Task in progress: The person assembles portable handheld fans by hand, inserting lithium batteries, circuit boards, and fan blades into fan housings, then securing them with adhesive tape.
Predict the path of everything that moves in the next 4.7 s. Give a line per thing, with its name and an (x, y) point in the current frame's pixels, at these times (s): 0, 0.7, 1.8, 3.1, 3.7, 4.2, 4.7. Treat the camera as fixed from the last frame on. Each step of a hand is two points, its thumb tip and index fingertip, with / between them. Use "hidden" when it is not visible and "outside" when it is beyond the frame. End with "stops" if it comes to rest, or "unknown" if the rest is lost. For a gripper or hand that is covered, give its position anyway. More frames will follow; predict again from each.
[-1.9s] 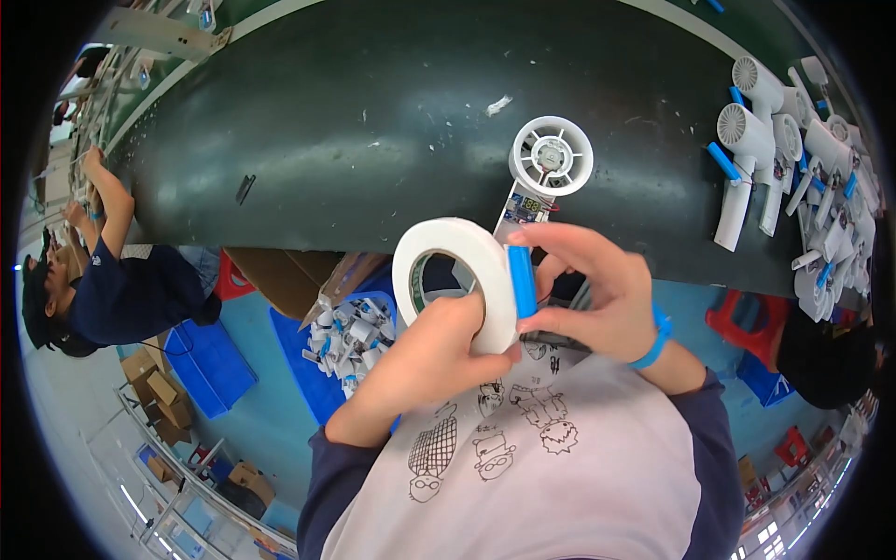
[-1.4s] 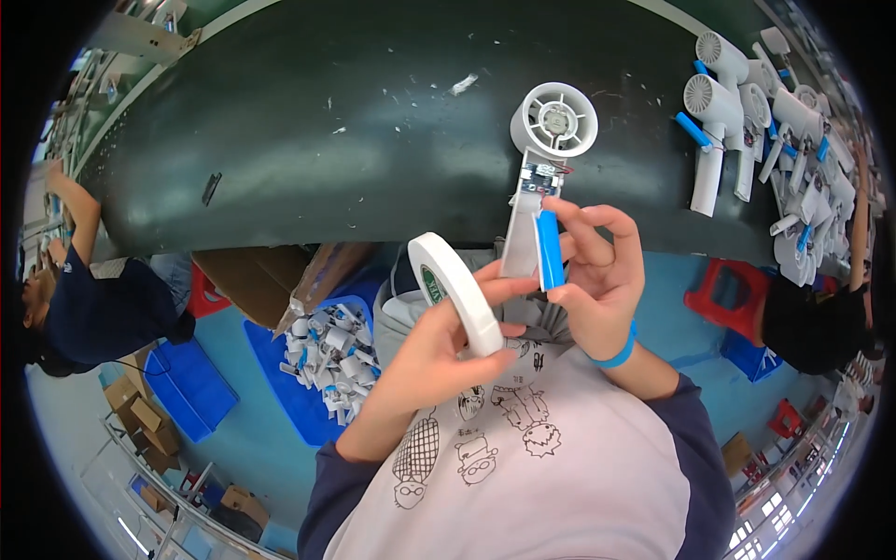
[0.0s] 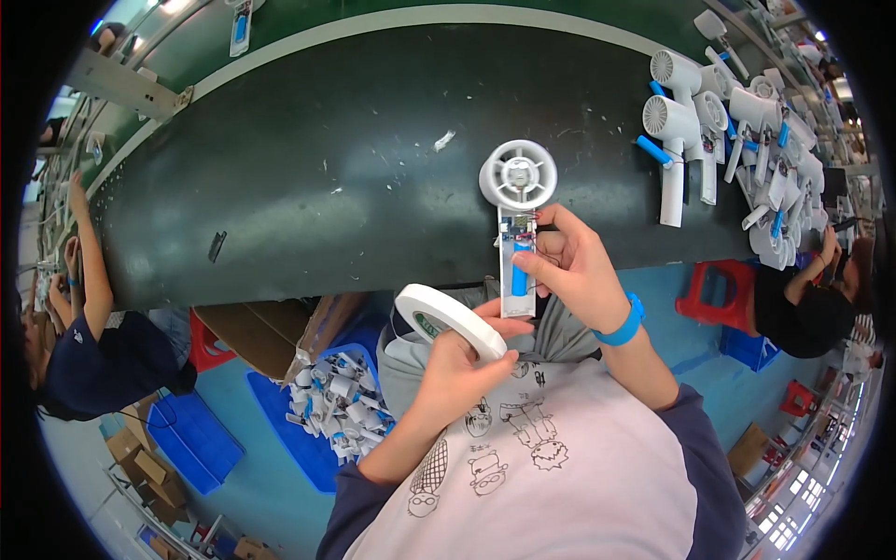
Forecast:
white tape roll: (449, 323) (425, 340) (317, 355) (467, 357) (427, 291) (434, 287) (435, 325)
white handheld fan with blue battery: (518, 213) outside (166, 54) stops
white handheld fan with blue battery: hidden outside outside (488, 135) (474, 161) (474, 175) (478, 186)
left hand: (513, 357)/(527, 325) (490, 383)/(490, 377) (382, 384)/(374, 377) (475, 432)/(468, 415) (501, 339)/(476, 318) (505, 332)/(481, 306) (496, 366)/(480, 348)
right hand: (518, 253)/(521, 228) outside (296, 15)/outside (492, 243)/(465, 210) (522, 272)/(518, 219) (517, 301)/(499, 231) (511, 287)/(543, 225)

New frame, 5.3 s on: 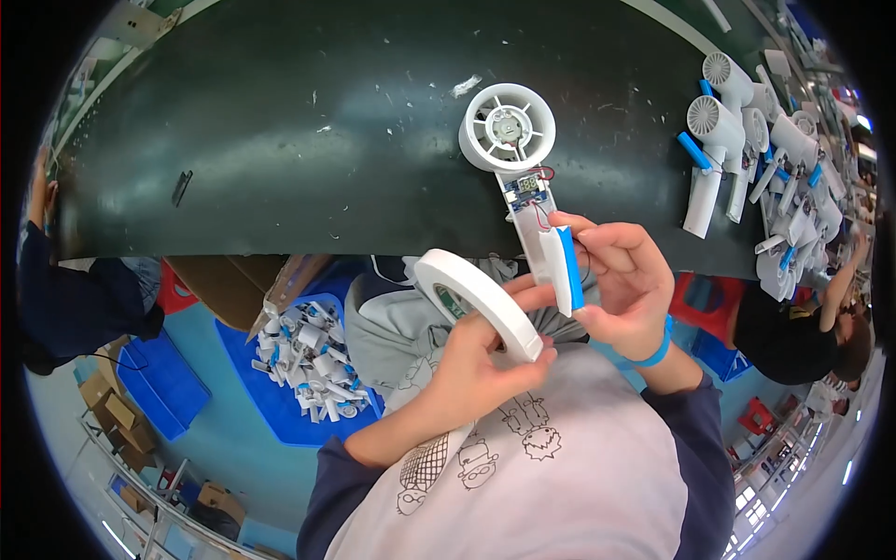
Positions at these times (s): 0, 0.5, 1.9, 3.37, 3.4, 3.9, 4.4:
white tape roll: (477, 305) (450, 305) (323, 320) (438, 344) (436, 328) (452, 252) (459, 291)
white handheld fan with blue battery: (519, 171) (512, 173) outside stops
white handheld fan with blue battery: outside outside outside (548, 89) (549, 88) (563, 134) (555, 143)
left hand: (548, 361)/(556, 297) (521, 357)/(530, 311) (394, 367)/(389, 364) (505, 402)/(497, 377) (507, 381)/(503, 352) (534, 323)/(556, 253) (510, 370)/(513, 344)
right hand: (569, 314)/(580, 234) (560, 278)/(541, 242) outside (579, 190)/(591, 178) (578, 193)/(588, 182) (562, 286)/(590, 193) (557, 313)/(563, 220)

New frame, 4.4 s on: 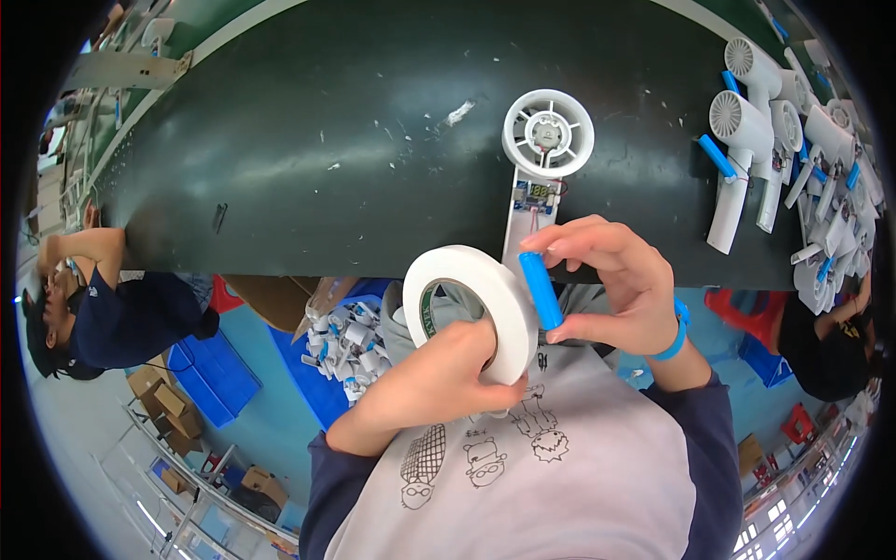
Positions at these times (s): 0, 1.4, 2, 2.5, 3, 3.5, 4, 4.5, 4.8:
white tape roll: (469, 311) (475, 327) (480, 319) (417, 318) (475, 408) (427, 417) (355, 286) (318, 287) (354, 343)
white handheld fan with blue battery: (540, 175) (563, 221) (558, 214) outside stops
white handheld fan with blue battery: outside outside outside outside outside outside outside outside (506, 120)
left hand: (513, 387)/(520, 362) (534, 381)/(551, 350) (536, 372)/(555, 343) (476, 401)/(472, 376) (519, 468)/(539, 456) (401, 528)/(517, 393) (351, 434)/(469, 318) (352, 400)/(337, 372) (356, 429)/(360, 404)
right hand: (551, 340)/(553, 253) (577, 331)/(604, 324) (548, 285)/(569, 216) outside (418, 189)/(366, 151) (437, 181)/(393, 93) (329, 68)/(318, 13) outside (567, 196)/(557, 101)

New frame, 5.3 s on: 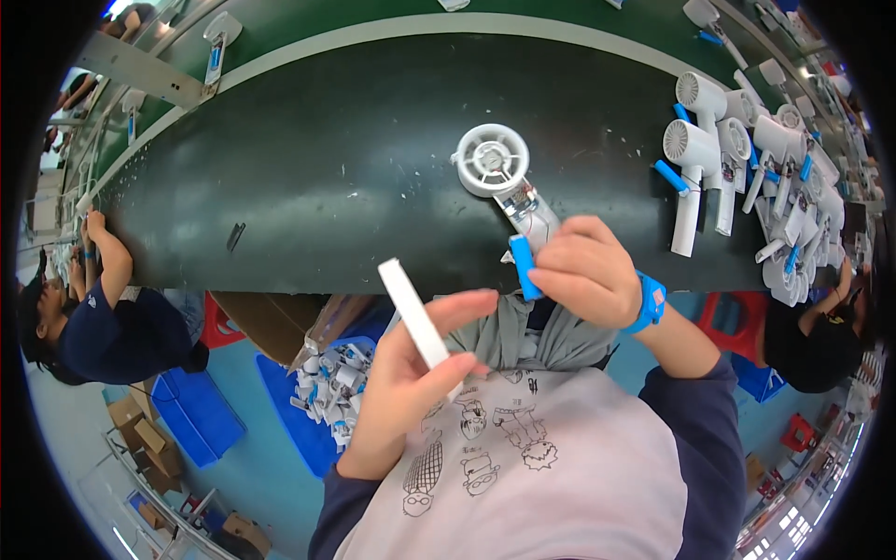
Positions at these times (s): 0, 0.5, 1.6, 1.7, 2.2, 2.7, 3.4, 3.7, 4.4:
white tape roll: (419, 323) (440, 307) (478, 335) (476, 335) (460, 341) (446, 333) (423, 329) (422, 329) (406, 329)
white handheld fan with blue battery: (510, 188) (519, 207) (522, 230) (521, 229) (522, 233) (504, 221) (369, 13) (370, 16) outside
left hand: (476, 360)/(487, 310) (504, 365)/(507, 341) (537, 384)/(553, 337) (535, 379)/(550, 333) (521, 384)/(533, 348) (507, 372)/(520, 328) (481, 372)/(494, 354) (483, 368)/(493, 353) (468, 364)/(477, 350)
right hand: (545, 289)/(537, 274) (540, 337)/(554, 281) (562, 331)/(591, 263) (577, 322)/(600, 250) (549, 327)/(536, 288) (515, 268)/(506, 238) (420, 26)/(402, 13) (404, 56)/(387, 49) (354, 12)/outside

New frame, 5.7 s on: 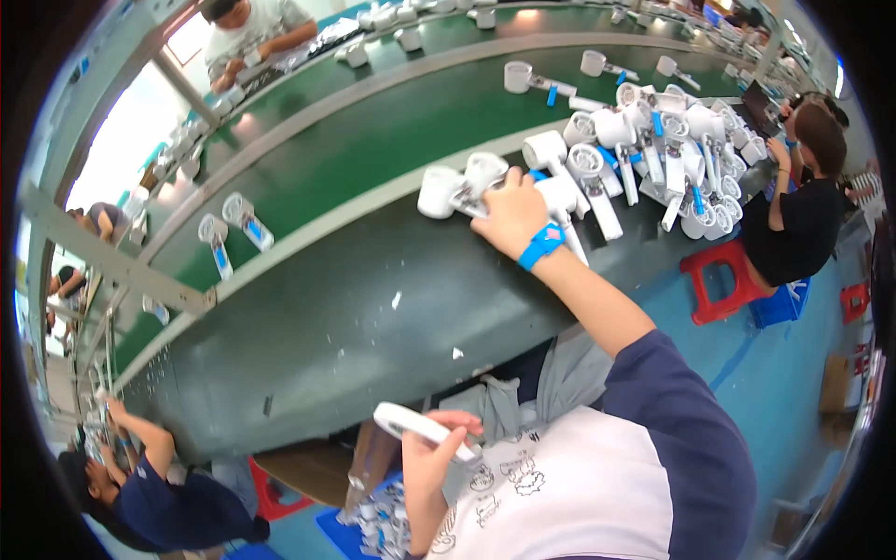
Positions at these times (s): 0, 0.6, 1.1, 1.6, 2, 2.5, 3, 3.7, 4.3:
white tape roll: (424, 430) (515, 433) (493, 425) (499, 401) (490, 404) (401, 370) (425, 378) (418, 395) (435, 399)
white handheld fan with blue battery: (451, 196) (461, 228) (461, 228) (461, 228) (461, 228) (437, 287) (435, 302) (437, 304) (425, 312)
white handheld fan with blue battery: (487, 175) (503, 205) stops
left hand: (464, 431)/(464, 421) (560, 491)/(564, 479) (463, 538)/(549, 418) (485, 519)/(505, 420) (529, 488)/(528, 474) (457, 379)/(448, 349) (486, 389)/(474, 354) (472, 414)/(469, 406) (488, 422)/(481, 416)
right hand: (477, 225)/(490, 203) (481, 341)/(460, 347) (483, 331)/(455, 339) (500, 313)/(469, 313) (462, 322)/(450, 321) (474, 327)/(469, 289) (490, 326)/(496, 318) (495, 380)/(463, 329) (487, 388)/(447, 341)

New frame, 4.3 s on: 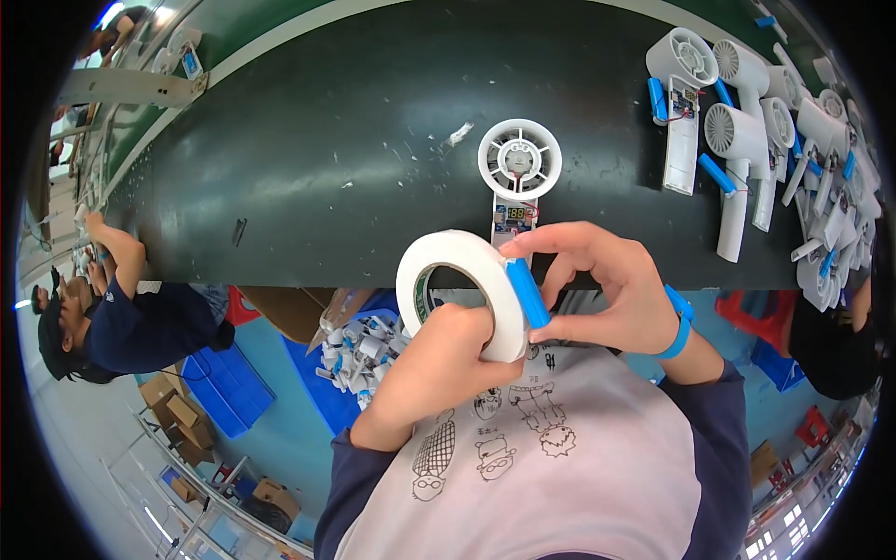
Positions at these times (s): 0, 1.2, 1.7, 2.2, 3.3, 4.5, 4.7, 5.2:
white tape roll: (461, 295) (477, 334) (483, 329) (489, 324) (496, 355) (388, 297) (428, 288) (426, 269)
white handheld fan with blue battery: (517, 193) (553, 236) (556, 234) (547, 225) (266, 4) stops
white handheld fan with blue battery: (854, 146) (854, 146) (854, 146) (854, 146) (854, 146) (496, 140) (496, 155) (488, 159)
left hand: (515, 359)/(510, 345) (538, 369)/(551, 341) (548, 370)/(559, 338) (549, 365)/(565, 333) (523, 424)/(550, 389) (462, 338)/(467, 298) (497, 334)/(511, 282) (513, 302)/(510, 247)
right hand: (544, 334)/(522, 243) (578, 346)/(593, 323) (570, 328)/(577, 304) (547, 278)/(558, 217) (439, 127)/(405, 125) (566, 196)/(563, 120) (564, 242)/(536, 191) (540, 260)/(508, 244)

